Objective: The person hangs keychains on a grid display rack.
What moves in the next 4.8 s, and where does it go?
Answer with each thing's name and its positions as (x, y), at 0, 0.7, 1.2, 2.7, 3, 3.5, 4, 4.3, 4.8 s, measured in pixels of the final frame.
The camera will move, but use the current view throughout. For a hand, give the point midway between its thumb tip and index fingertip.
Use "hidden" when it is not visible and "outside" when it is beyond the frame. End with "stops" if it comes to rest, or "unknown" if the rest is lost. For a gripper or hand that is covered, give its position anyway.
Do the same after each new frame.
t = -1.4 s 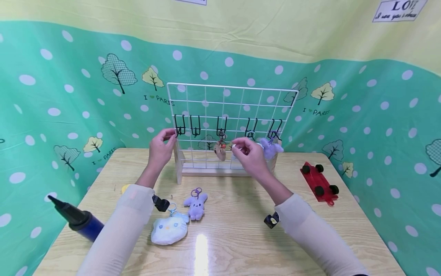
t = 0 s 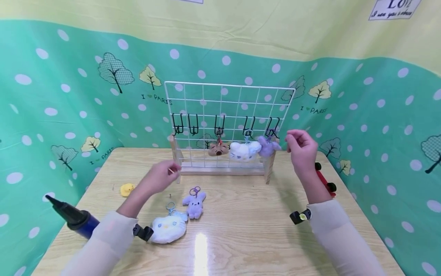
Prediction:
purple plush bunny keychain: (195, 205) (195, 205) (195, 205) (195, 205) (195, 206) (195, 206) (193, 189) (194, 177) (195, 168)
left hand: (176, 172) (186, 189) (189, 194) (186, 190) (185, 193) (185, 188) (187, 175) (187, 164) (188, 151)
right hand: (287, 133) (276, 134) stops

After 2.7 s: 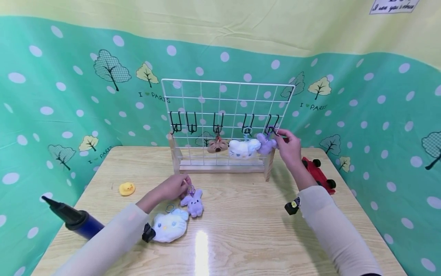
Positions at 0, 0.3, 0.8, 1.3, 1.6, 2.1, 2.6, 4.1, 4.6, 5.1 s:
purple plush bunny keychain: (194, 204) (194, 204) (194, 204) (192, 187) (193, 176) (194, 167) (196, 157) (195, 147) (194, 143) (194, 143)
left hand: (185, 188) (184, 191) (184, 186) (186, 174) (186, 162) (187, 149) (187, 140) (186, 132) (182, 144) (173, 164)

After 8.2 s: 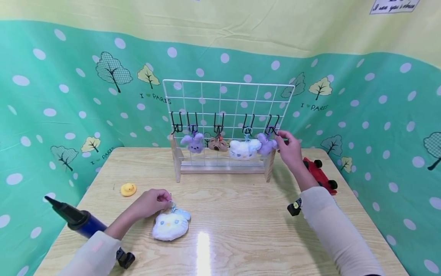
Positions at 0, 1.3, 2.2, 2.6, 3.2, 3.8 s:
white and blue plush cat keychain: (171, 225) (181, 188) (176, 172) (173, 162) (176, 156) (179, 153)
left hand: (166, 206) (170, 176) (167, 149) (164, 136) (168, 131) (170, 130)

